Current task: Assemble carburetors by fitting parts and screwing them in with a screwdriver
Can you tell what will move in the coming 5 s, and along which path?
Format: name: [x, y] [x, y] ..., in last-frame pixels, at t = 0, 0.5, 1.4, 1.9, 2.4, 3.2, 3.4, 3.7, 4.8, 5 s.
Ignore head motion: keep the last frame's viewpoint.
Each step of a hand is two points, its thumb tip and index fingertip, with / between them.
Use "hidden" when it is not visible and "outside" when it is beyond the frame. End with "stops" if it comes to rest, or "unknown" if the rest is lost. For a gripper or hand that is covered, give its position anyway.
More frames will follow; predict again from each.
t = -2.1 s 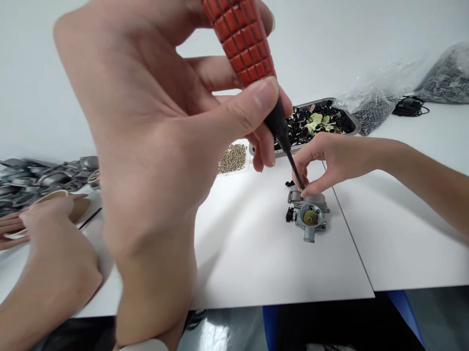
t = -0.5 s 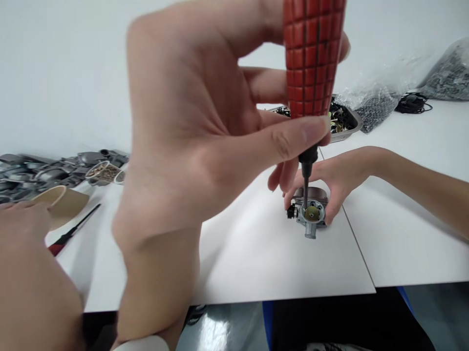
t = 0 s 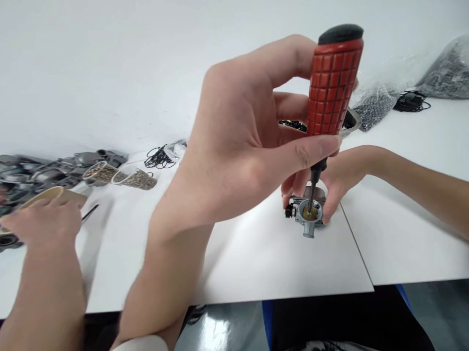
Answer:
red-handled screwdriver: hidden [329, 129] hidden hidden hidden hidden hidden hidden hidden [334, 143]

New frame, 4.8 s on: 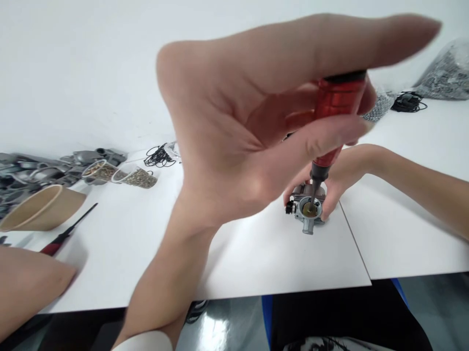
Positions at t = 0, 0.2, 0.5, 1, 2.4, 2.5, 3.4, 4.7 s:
red-handled screwdriver: hidden [330, 141] [333, 129] hidden hidden hidden [315, 138] [338, 136]
right hand: [324, 227]/[286, 205] [321, 226]/[291, 205] [318, 226]/[293, 207] [323, 225]/[287, 204] [309, 205]/[283, 198] stops

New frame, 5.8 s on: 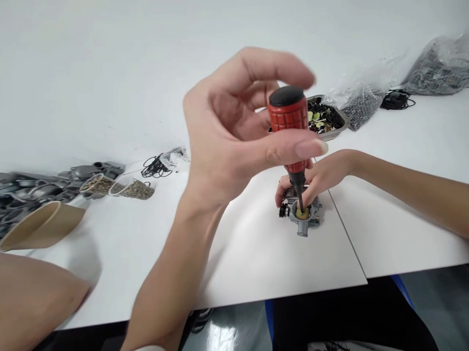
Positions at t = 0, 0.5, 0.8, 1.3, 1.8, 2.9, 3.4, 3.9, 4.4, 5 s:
red-handled screwdriver: [294, 156] [285, 152] [289, 153] [286, 157] [286, 147] [282, 154] [281, 150] [291, 180] [282, 158] [293, 181]
left hand: [333, 150]/[310, 99] [301, 148]/[330, 113] [303, 138]/[322, 91] [335, 159]/[287, 126] [297, 138]/[319, 107] [302, 138]/[303, 110] [293, 101]/[304, 101] [271, 19]/[275, 113] [222, 58]/[262, 104] [331, 32]/[342, 90]

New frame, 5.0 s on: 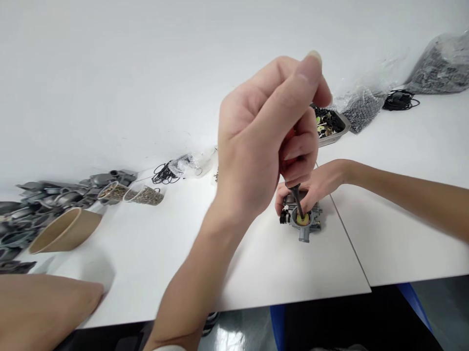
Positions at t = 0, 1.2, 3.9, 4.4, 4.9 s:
red-handled screwdriver: [294, 187] [240, 155] [270, 177] stops
left hand: [312, 57]/[324, 112] [209, 68]/[198, 101] unknown

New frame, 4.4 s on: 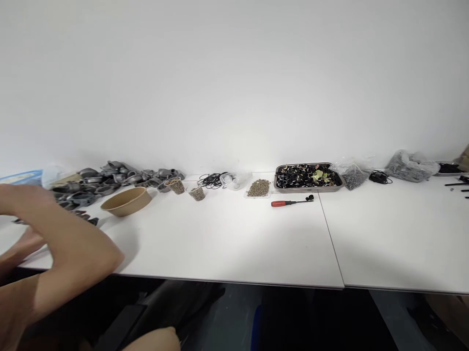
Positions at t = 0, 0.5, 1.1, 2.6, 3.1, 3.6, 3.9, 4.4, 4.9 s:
small brass valve plate: hidden hidden hidden hidden hidden [313, 167] [306, 196] [304, 207] [303, 208]

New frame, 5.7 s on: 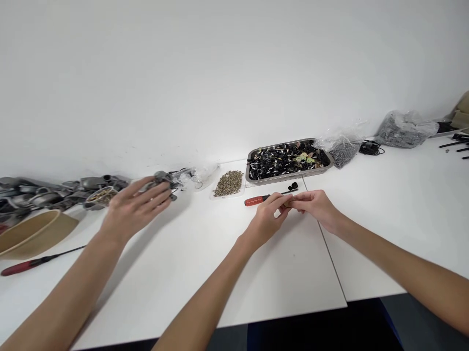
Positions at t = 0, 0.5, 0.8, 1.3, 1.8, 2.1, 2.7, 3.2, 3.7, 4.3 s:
small brass valve plate: [288, 204] [290, 204] [291, 204] [294, 204] [293, 211] [293, 216] [292, 208] stops
left hand: [289, 207]/[296, 197] [296, 200]/[293, 199] [295, 200]/[292, 197] [294, 203]/[293, 201] [295, 213]/[298, 211] [295, 220]/[298, 217] [292, 206]/[299, 207] [292, 206]/[297, 204] stops
right hand: [289, 203]/[287, 203] [294, 202]/[287, 201] [294, 202]/[287, 202] [293, 205]/[287, 205] [293, 217]/[285, 210] [292, 224]/[286, 218] [291, 215]/[287, 210] [288, 212]/[285, 205] stops

